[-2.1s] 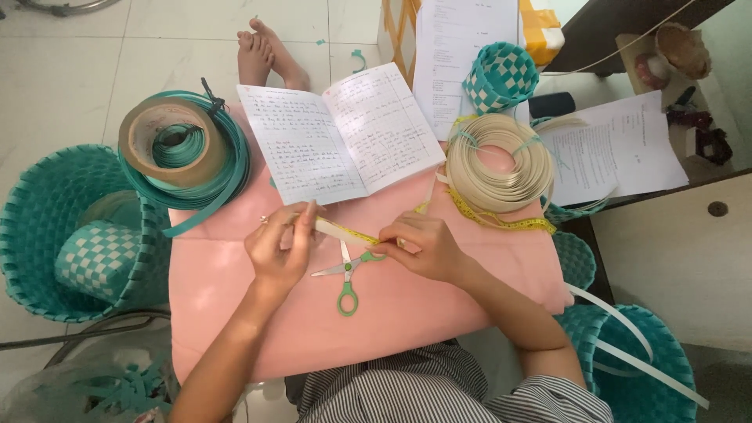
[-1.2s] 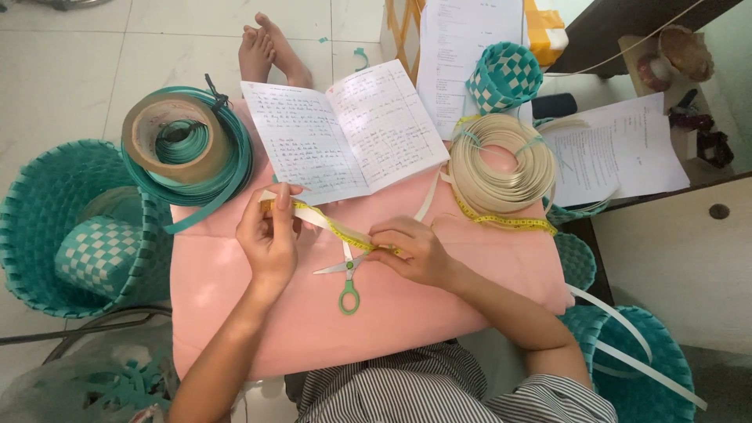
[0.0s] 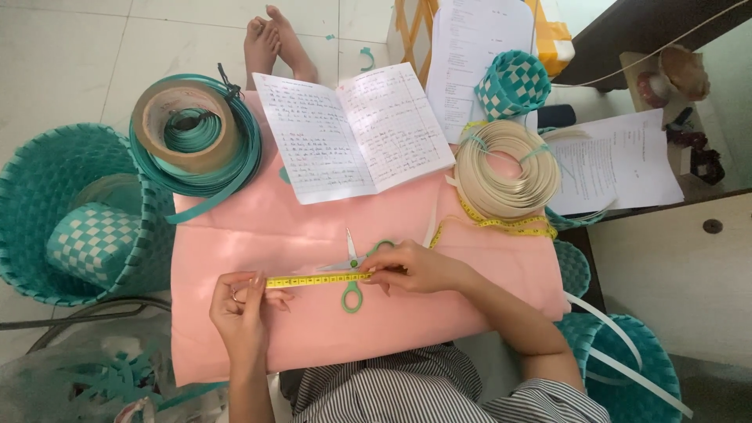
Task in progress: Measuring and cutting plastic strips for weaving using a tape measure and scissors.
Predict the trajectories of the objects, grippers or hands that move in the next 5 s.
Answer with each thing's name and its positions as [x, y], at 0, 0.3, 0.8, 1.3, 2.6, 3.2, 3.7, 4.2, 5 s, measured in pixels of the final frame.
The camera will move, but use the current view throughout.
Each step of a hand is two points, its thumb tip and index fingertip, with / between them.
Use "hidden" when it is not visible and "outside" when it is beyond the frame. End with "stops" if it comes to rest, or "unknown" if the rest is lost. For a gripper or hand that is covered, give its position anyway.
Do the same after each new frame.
yellow tape measure: [329, 278] [328, 279] [331, 300] [435, 260] [477, 264] [479, 265] [448, 269] [438, 266] [464, 267]
cream plastic strip: [335, 273] [335, 273] [325, 295] [333, 292] [397, 285] [398, 277] [449, 247] [432, 234] [413, 259]
left hand: [260, 279]/[254, 278] [252, 282]/[251, 282] [239, 286]/[240, 286] [225, 288]/[224, 292] [330, 327]/[331, 293] [347, 335]/[354, 311] [323, 305]/[329, 291] [320, 304]/[324, 286] [309, 327]/[303, 285]
right hand: [378, 280]/[363, 274] [375, 280]/[361, 274] [361, 303]/[348, 297] [358, 303]/[343, 289] [508, 233]/[518, 224] [503, 233]/[511, 229] [466, 263]/[475, 242] [485, 263]/[487, 256] [416, 296]/[416, 275]

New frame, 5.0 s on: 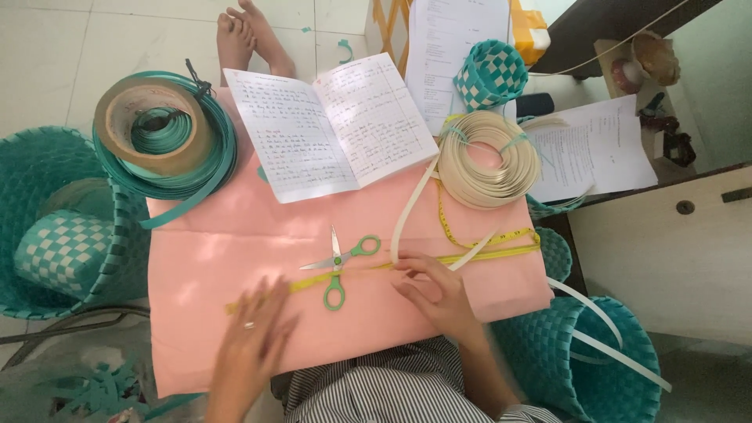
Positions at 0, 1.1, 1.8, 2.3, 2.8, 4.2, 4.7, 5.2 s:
yellow tape measure: [441, 260] [435, 259] [435, 259] [435, 259] [435, 259] [435, 259] [434, 261] [437, 279]
cream plastic strip: [395, 253] [346, 283] [234, 298] [361, 355] [320, 372] hidden hidden [181, 130]
left hand: [291, 327]/[283, 284] [355, 317]/[353, 287] [178, 382]/[198, 412] [227, 370]/[249, 341] [321, 387]/[340, 359] unknown
right hand: [399, 290]/[398, 269] [400, 296]/[389, 262] [417, 290]/[410, 270] [394, 305]/[402, 275] [356, 347]/[347, 338] [304, 353]/[287, 309] [303, 303]/[299, 283] [321, 331]/[323, 327]

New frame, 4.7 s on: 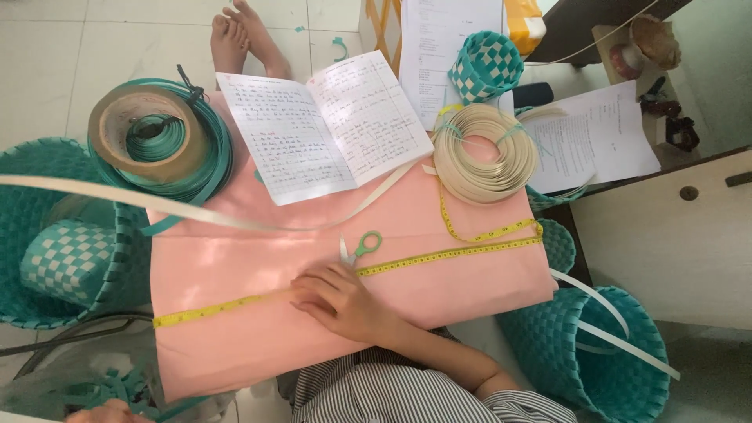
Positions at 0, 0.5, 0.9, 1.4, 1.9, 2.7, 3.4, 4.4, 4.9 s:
yellow tape measure: [423, 258] [427, 277] [433, 276] [437, 276] stops
cream plastic strip: hidden [175, 138] [304, 202] [306, 203] [325, 215] [350, 203] [343, 212] [340, 216] [346, 214]
right hand: [300, 305]/[295, 285] [319, 332]/[320, 328] [352, 351]/[351, 344] [351, 361]/[348, 341] [317, 387]/[306, 355] [339, 329]/[334, 323] [353, 320]/[344, 313] [353, 342]/[350, 337] [353, 338]/[351, 331]

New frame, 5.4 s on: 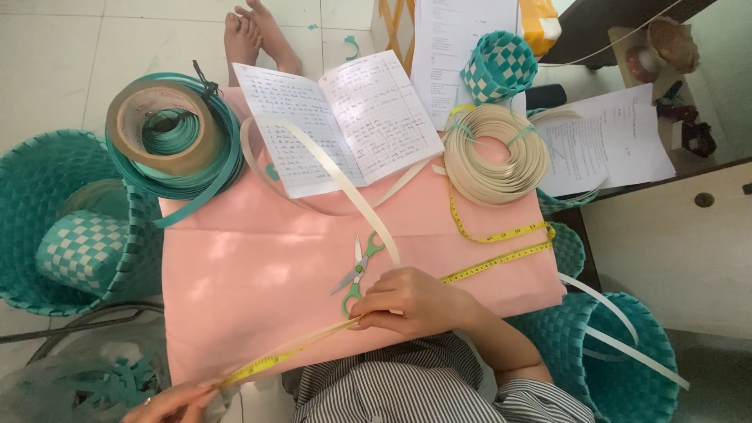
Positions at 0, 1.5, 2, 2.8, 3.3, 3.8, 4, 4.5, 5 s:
yellow tape measure: [452, 277] [447, 264] [444, 264] [444, 263] [445, 264] [445, 264] stops
cream plastic strip: [361, 206] [378, 210] [374, 211] [374, 211] [375, 212] [375, 217] stops
left hand: [207, 395]/[202, 384] [149, 366]/[149, 372] [164, 350]/[170, 356] [198, 328]/[188, 327] [218, 330]/[203, 326] [192, 349]/[179, 347] [187, 348]/[177, 349] [184, 346]/[175, 345] [175, 343]/[168, 343]
right hand: [361, 325]/[356, 315] [373, 301]/[357, 297] [364, 283]/[349, 279] [362, 270]/[348, 262] [362, 269]/[349, 261] [368, 290]/[353, 286] [370, 299]/[354, 292] [370, 301]/[352, 296] [368, 303]/[350, 301]

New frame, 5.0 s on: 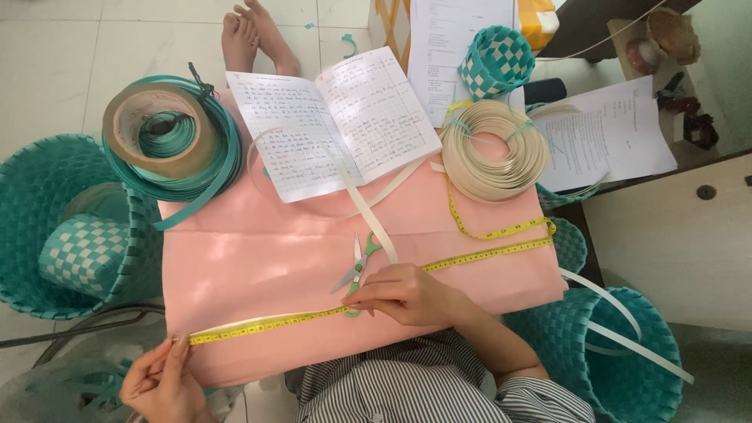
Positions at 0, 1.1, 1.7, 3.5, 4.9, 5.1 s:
yellow tape measure: [439, 266] [443, 266] [434, 276] [396, 348] [446, 291] [441, 293]
cream plastic strip: [371, 220] [382, 216] [372, 234] [378, 303] [316, 338] [306, 328]
left hand: [177, 346]/[170, 346] [200, 401]/[209, 384] [336, 336]/[328, 304] [246, 408]/[241, 411] [318, 357]/[322, 326] [333, 351]/[339, 334]
right hand: [367, 304]/[348, 302] [370, 294]/[352, 288] [360, 322]/[340, 320] [431, 343]/[414, 337] [371, 331]/[358, 326] [369, 336]/[352, 330]

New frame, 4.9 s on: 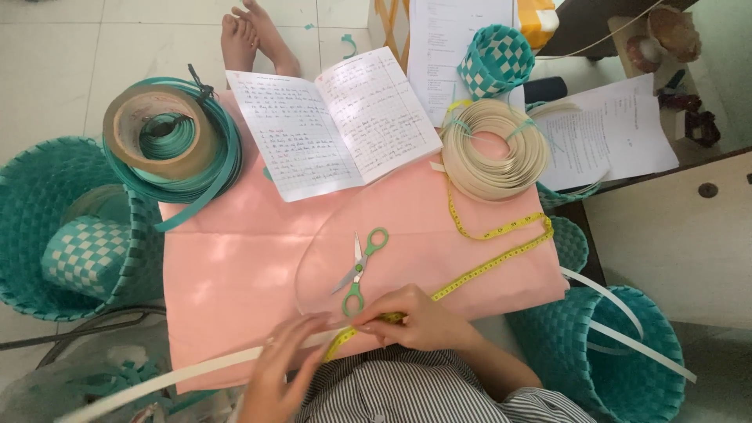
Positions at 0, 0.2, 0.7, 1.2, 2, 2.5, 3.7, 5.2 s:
yellow tape measure: [447, 290] [442, 292] [436, 293] [437, 295] [402, 345] [342, 241] [397, 215] [353, 230]
cream plastic strip: [317, 338] [306, 328] [336, 347] [348, 355] [396, 346] [312, 249] [343, 222] [305, 241]
left hand: [319, 357]/[323, 326] [335, 351]/[340, 334] [340, 359]/[343, 344] [337, 370]/[338, 366] [291, 399]/[287, 399] [267, 280]/[263, 276] [349, 219]/[352, 232] [273, 256]/[281, 263]
right hand: [372, 331]/[358, 326] [370, 336]/[353, 330] [369, 342]/[352, 339] [368, 356]/[355, 352] [445, 331]/[427, 327] [383, 230]/[372, 225] [371, 223]/[366, 218] [380, 224]/[371, 218]

